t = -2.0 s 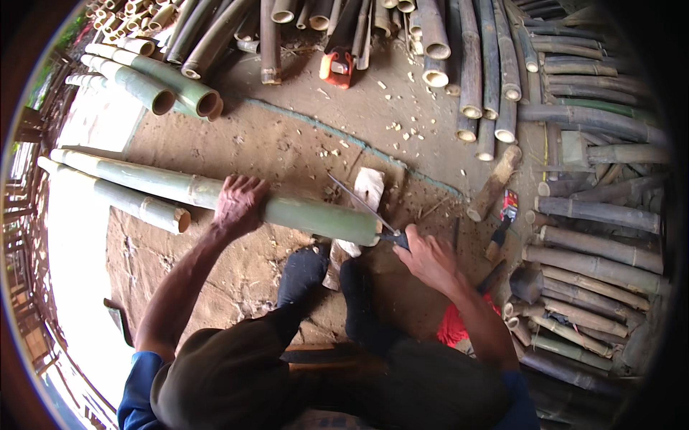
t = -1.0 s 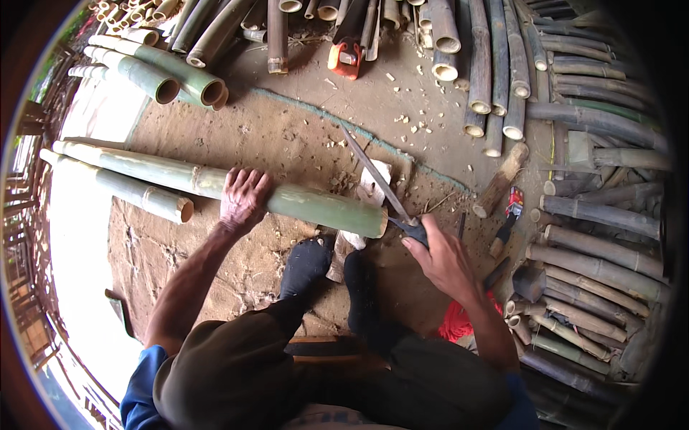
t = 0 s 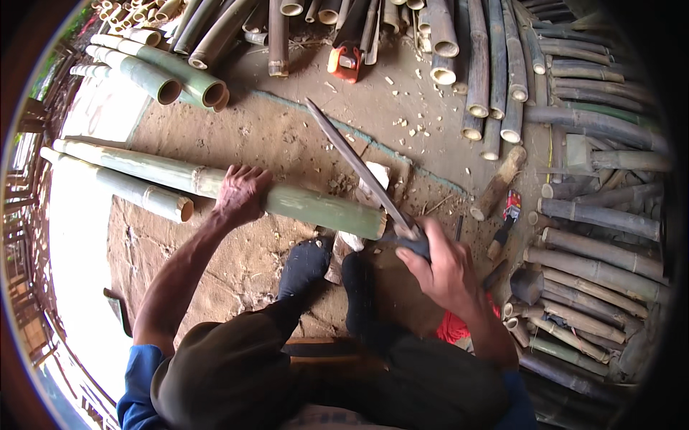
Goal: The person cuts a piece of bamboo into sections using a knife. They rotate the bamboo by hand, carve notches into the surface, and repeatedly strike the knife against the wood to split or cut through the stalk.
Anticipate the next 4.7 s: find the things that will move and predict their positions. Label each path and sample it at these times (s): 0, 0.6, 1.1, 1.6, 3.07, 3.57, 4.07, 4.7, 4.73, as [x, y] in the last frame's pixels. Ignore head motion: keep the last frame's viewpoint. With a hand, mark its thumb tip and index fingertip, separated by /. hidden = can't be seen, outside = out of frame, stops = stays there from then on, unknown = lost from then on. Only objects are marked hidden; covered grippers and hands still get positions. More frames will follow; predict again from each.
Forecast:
long green bamboo pole: [201, 182] [204, 176] [205, 177] [205, 181] [201, 182] [204, 181] [176, 176] [301, 193] [314, 197]
long knife with dark handle: [375, 186] [392, 208] [396, 218] [382, 210] [410, 207] hidden hidden [410, 254] [410, 254]
left hand: [263, 195]/[266, 182] [270, 187]/[273, 178] [272, 187]/[272, 171] [261, 199]/[268, 176] [271, 207]/[277, 182] [306, 233]/[308, 200] [237, 210]/[238, 158] [190, 180]/[193, 152] [194, 185]/[196, 155]
right hand: [400, 246]/[418, 229] [408, 243]/[424, 231] [416, 245]/[430, 237] [403, 249]/[417, 238] [412, 252]/[425, 245] [367, 238]/[385, 206] [362, 239]/[360, 203] [492, 271]/[508, 240] [503, 268]/[520, 238]

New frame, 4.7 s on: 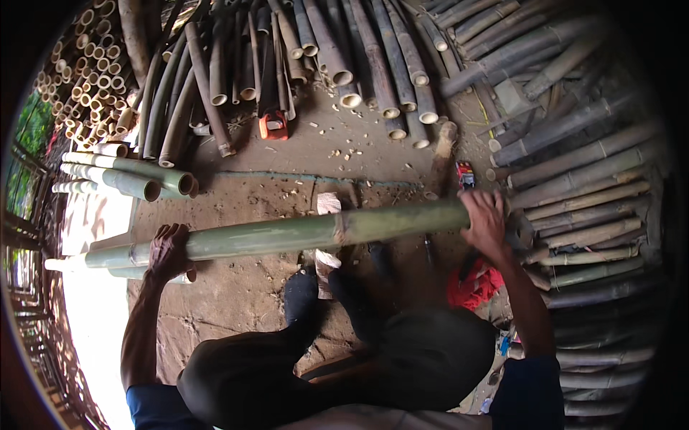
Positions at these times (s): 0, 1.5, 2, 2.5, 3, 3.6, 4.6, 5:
long green bamboo pole: [278, 235] [300, 260] [299, 261] [289, 272] [284, 270] [295, 248] [288, 249] [290, 245]
long knife with dark handle: [379, 256] [361, 212] [341, 232] [382, 193] [346, 224] [400, 180] [393, 175] [351, 207]
left hand: [191, 260]/[186, 236] [265, 293]/[254, 284] [266, 294]/[255, 285] [271, 291]/[260, 282] [266, 293]/[257, 281] [275, 267]/[267, 255] [264, 270]/[254, 263] [264, 271]/[252, 261]
right hand: [466, 229]/[464, 195] [365, 249]/[374, 237] [368, 240]/[380, 230] [379, 224]/[389, 214] [376, 234]/[384, 219] [390, 210]/[401, 205] [390, 198]/[404, 197] [373, 215]/[385, 213]

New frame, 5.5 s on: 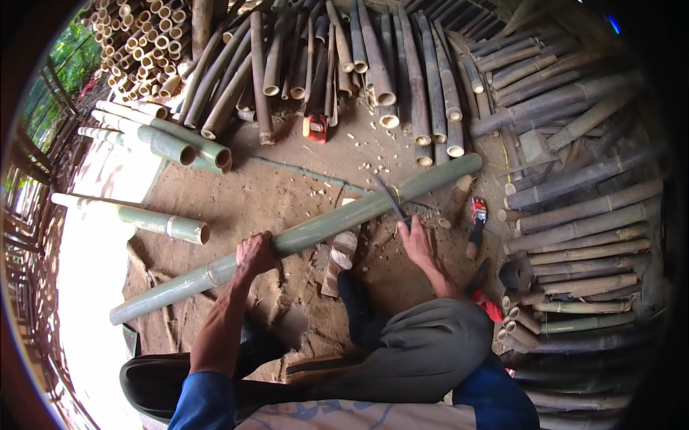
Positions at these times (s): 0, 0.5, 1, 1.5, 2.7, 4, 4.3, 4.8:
long green bamboo pole: [305, 234] [320, 241] [321, 242] [313, 242] [321, 237] stops
long knife with dark handle: [392, 200] [432, 203] [418, 200] [383, 221] [425, 205] [378, 223] [449, 221] [390, 215]
right hand: [406, 221]/[416, 221] [415, 222]/[426, 224] [415, 222]/[428, 221] [401, 236]/[412, 232] [418, 225]/[427, 226] [403, 235]/[412, 233] [445, 229]/[434, 237] [399, 241]/[409, 241]

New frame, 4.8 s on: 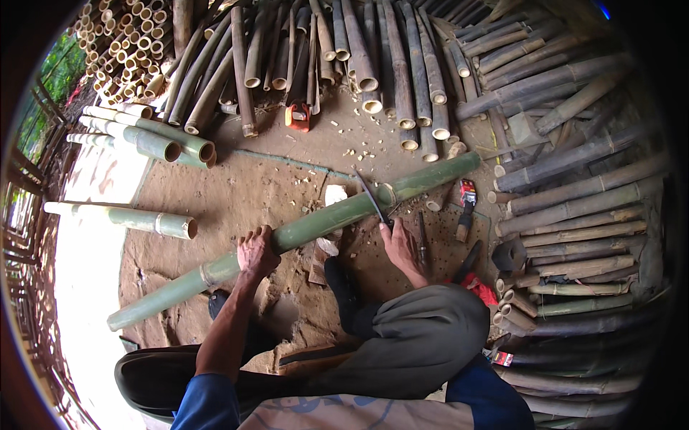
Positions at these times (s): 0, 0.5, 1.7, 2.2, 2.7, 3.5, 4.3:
long green bamboo pole: [305, 229] [306, 229] [305, 232] [305, 230] [333, 218] [353, 214] [339, 216]
long knife with dark handle: [374, 201] [413, 187] [396, 194] [430, 211] [406, 253] [393, 260] [357, 219]
left hand: [271, 254]/[268, 236] [274, 253]/[271, 236] [279, 261]/[275, 241] [274, 268]/[271, 241] [290, 256]/[278, 235] [246, 281]/[239, 259] [279, 256]/[277, 238]
right hand: [384, 226]/[394, 226] [409, 204]/[418, 208] [391, 221]/[401, 222] [435, 218]/[429, 229] [403, 271]/[397, 280] [398, 278]/[393, 287] [357, 245]/[372, 240]

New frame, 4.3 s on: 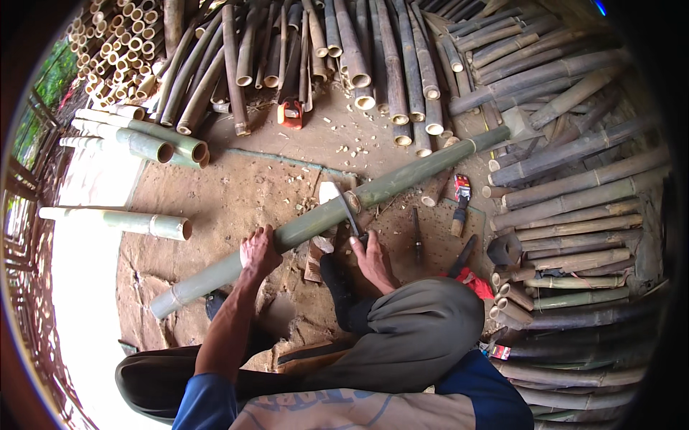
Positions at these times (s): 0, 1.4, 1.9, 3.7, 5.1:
long green bamboo pole: [332, 213] [319, 230] [316, 222] [326, 216] [327, 215]
long knife with dark handle: [350, 215] [335, 168] [339, 143] [378, 208] [375, 207]
pale wooden block: [322, 236] [327, 218] [303, 239] stops
left hand: [273, 254]/[270, 236] [283, 260]/[278, 244] [275, 257]/[270, 239] [247, 276]/[239, 257] [241, 266]/[236, 253]
right hand: [351, 242]/[365, 236] [331, 177]/[338, 177] [334, 159]/[335, 159] [378, 212]/[375, 218] [375, 209]/[372, 216]

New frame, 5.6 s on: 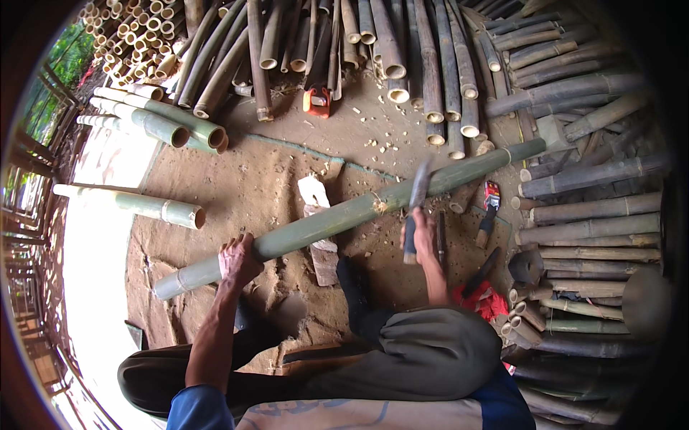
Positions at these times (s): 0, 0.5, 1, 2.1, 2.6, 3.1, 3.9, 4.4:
long knife with dark handle: [416, 209] [398, 211] [416, 198] [399, 201] [388, 204] [369, 212] [379, 204] [368, 212]
left hand: [255, 262]/[251, 246] [255, 260]/[251, 244] [257, 268]/[254, 248] [279, 259]/[270, 234] [282, 261]/[271, 234] [273, 250]/[265, 235] [267, 255]/[262, 232] [264, 257]/[261, 234]
right hand: [408, 208]/[404, 215] [397, 212]/[392, 217] [397, 223]/[414, 208] [388, 220]/[401, 223] [383, 221]/[396, 222] [370, 229]/[384, 225] [371, 225]/[385, 224] [370, 231]/[382, 227]

